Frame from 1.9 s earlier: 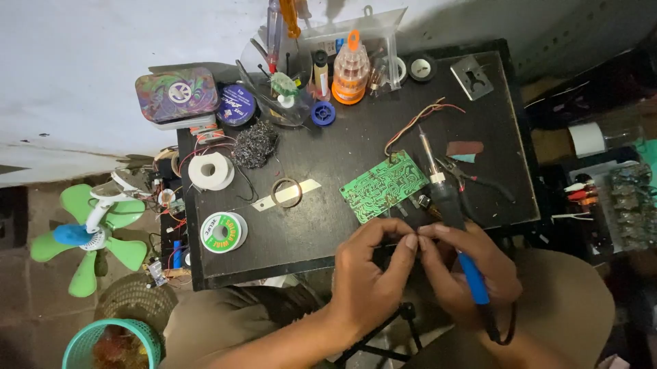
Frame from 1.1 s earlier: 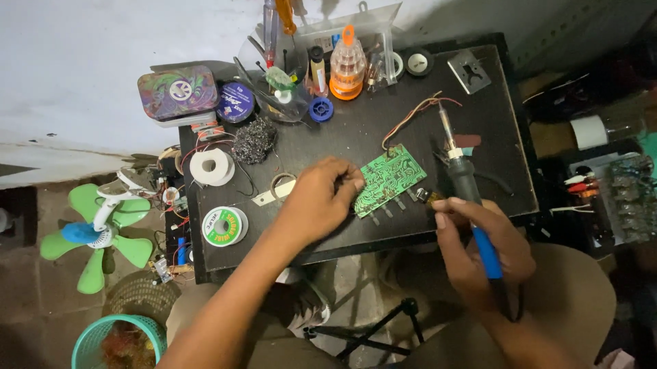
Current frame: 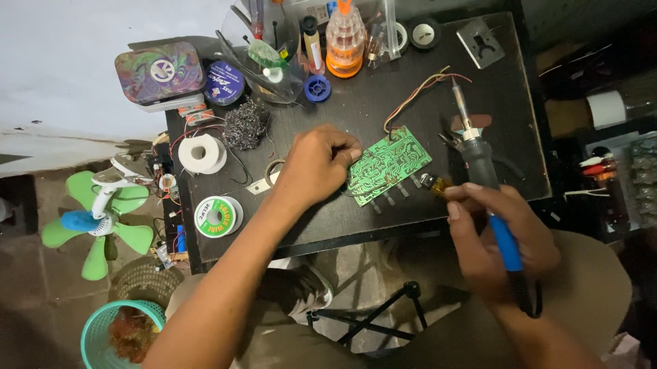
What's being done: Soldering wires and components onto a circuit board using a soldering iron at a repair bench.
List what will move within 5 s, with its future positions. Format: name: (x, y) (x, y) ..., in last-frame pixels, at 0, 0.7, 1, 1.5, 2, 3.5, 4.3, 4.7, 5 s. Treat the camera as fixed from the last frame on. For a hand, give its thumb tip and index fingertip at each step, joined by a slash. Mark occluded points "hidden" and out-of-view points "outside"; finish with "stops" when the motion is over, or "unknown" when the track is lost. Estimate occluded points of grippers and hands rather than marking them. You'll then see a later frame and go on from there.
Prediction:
blue-handled soldering iron: (489, 190) (488, 185) (488, 184) (488, 185) (479, 187) (421, 201) (416, 202) stops
right hand: (454, 204)/(467, 187) (456, 204)/(466, 186) (454, 203)/(466, 184) (459, 207)/(471, 187) (449, 210)/(460, 190) (427, 214)/(422, 195) stops

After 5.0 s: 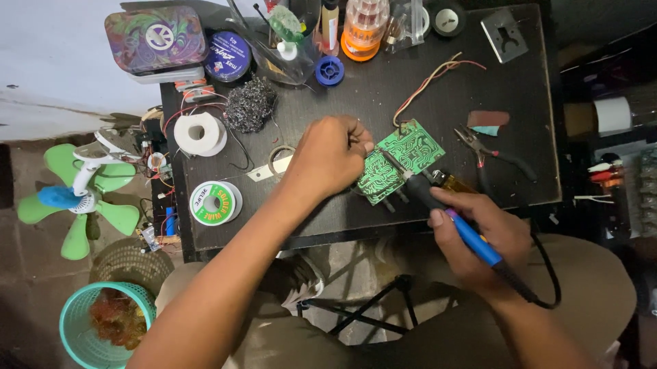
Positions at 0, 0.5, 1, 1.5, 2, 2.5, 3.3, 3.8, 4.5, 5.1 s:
blue-handled soldering iron: (433, 202) (441, 199) (434, 201) (434, 201) (435, 199) (497, 169) (463, 182) stops
right hand: (442, 215)/(438, 197) (438, 215)/(444, 190) (435, 216)/(439, 193) (440, 215)/(440, 193) (438, 209)/(439, 189) (497, 176)/(498, 161) (461, 183)/(463, 174) stops

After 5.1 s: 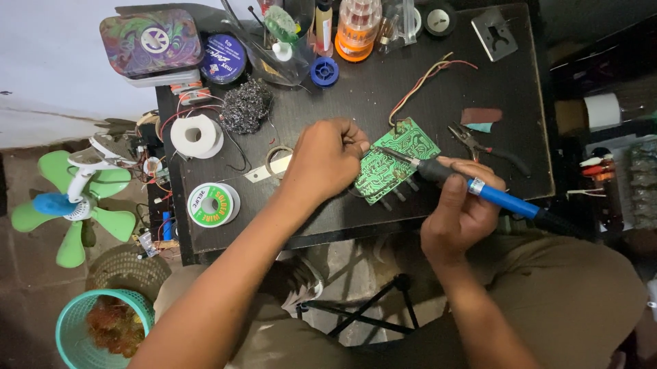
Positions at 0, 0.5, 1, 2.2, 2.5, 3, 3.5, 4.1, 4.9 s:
blue-handled soldering iron: (456, 179) (456, 180) (455, 179) (454, 179) (454, 180) (454, 180) (455, 180) (463, 179) (496, 173)
left hand: (362, 142)/(363, 145) (362, 142)/(364, 145) (362, 143)/(364, 144) (362, 142)/(364, 145) (362, 145)/(364, 147) (362, 145)/(364, 147) (363, 145)/(365, 147) (362, 146)/(365, 146) (362, 153)/(362, 179)
right hand: (460, 179)/(458, 171) (461, 177)/(457, 172) (459, 178)/(457, 172) (460, 177)/(456, 174) (457, 177)/(455, 173) (459, 177)/(455, 173) (458, 176)/(457, 174) (465, 179)/(462, 173) (502, 172)/(505, 159)

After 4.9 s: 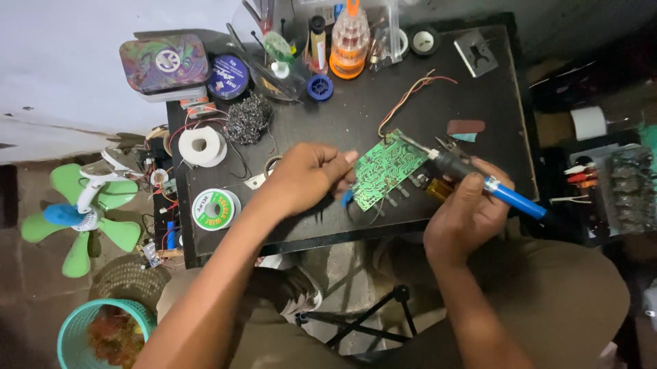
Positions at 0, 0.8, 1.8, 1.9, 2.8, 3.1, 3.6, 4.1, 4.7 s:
blue-handled soldering iron: (472, 176) (590, 163) (631, 182) (652, 187) (650, 206) (646, 203) (635, 193) (601, 189) (579, 171)
green circuit board with attached wires: (387, 170) (388, 170) (413, 171) (427, 171) (460, 185) (458, 186) (463, 177) (442, 177) (471, 198)
left hand: (352, 160)/(352, 183) (361, 183)/(343, 165) (399, 234)/(391, 167) (404, 237)/(396, 173) (436, 255)/(431, 194) (432, 255)/(433, 189) (443, 254)/(424, 175) (400, 213)/(404, 185) (429, 256)/(431, 260)
right hand: (477, 175)/(480, 164) (579, 170)/(614, 135) (542, 181)/(653, 161) (564, 186)/outside (566, 212)/outside (565, 210)/outside (561, 202)/(651, 178) (534, 199)/(615, 171) (575, 188)/(589, 148)

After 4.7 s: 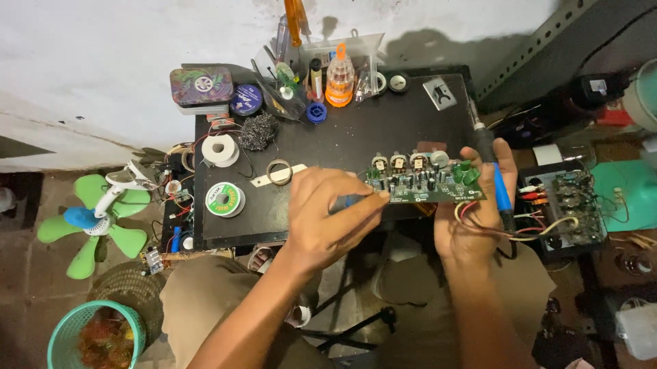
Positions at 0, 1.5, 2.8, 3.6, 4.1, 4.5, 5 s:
green circuit board with attached wires: (424, 183) (424, 200) stops
left hand: (381, 203)/(382, 205) (381, 221)/(370, 230) (382, 219)/(369, 233) (382, 222)/(369, 233) (381, 224)/(371, 233) (381, 222)/(373, 234) (379, 228)/(373, 242)

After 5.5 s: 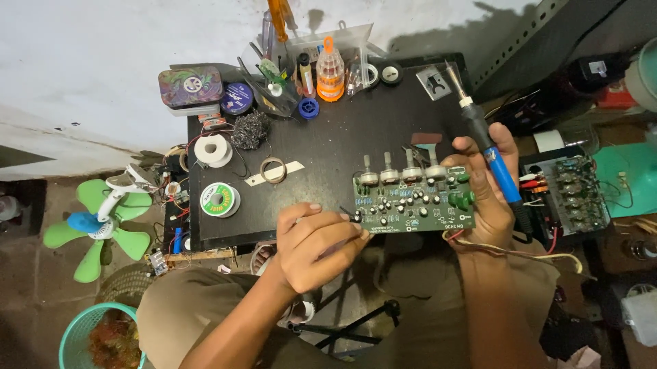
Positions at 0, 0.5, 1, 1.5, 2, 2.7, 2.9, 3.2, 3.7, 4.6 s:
green circuit board with attached wires: (415, 202) (406, 180) (394, 165) stops
left hand: (367, 231)/(362, 247) (365, 200)/(350, 200) (348, 179)/(334, 174) (348, 176)/(338, 167) (350, 174)/(345, 169) (346, 165)/(344, 164) (348, 165)/(346, 164) (348, 166)/(345, 165) (346, 165)/(344, 160) (343, 168)/(343, 158)
right hand: (476, 167)/(495, 126) (459, 160)/(490, 126) (455, 158)/(494, 130) (454, 160)/(496, 131) (417, 167)/(494, 126) (432, 165)/(501, 129) (436, 164)/(500, 130) stops

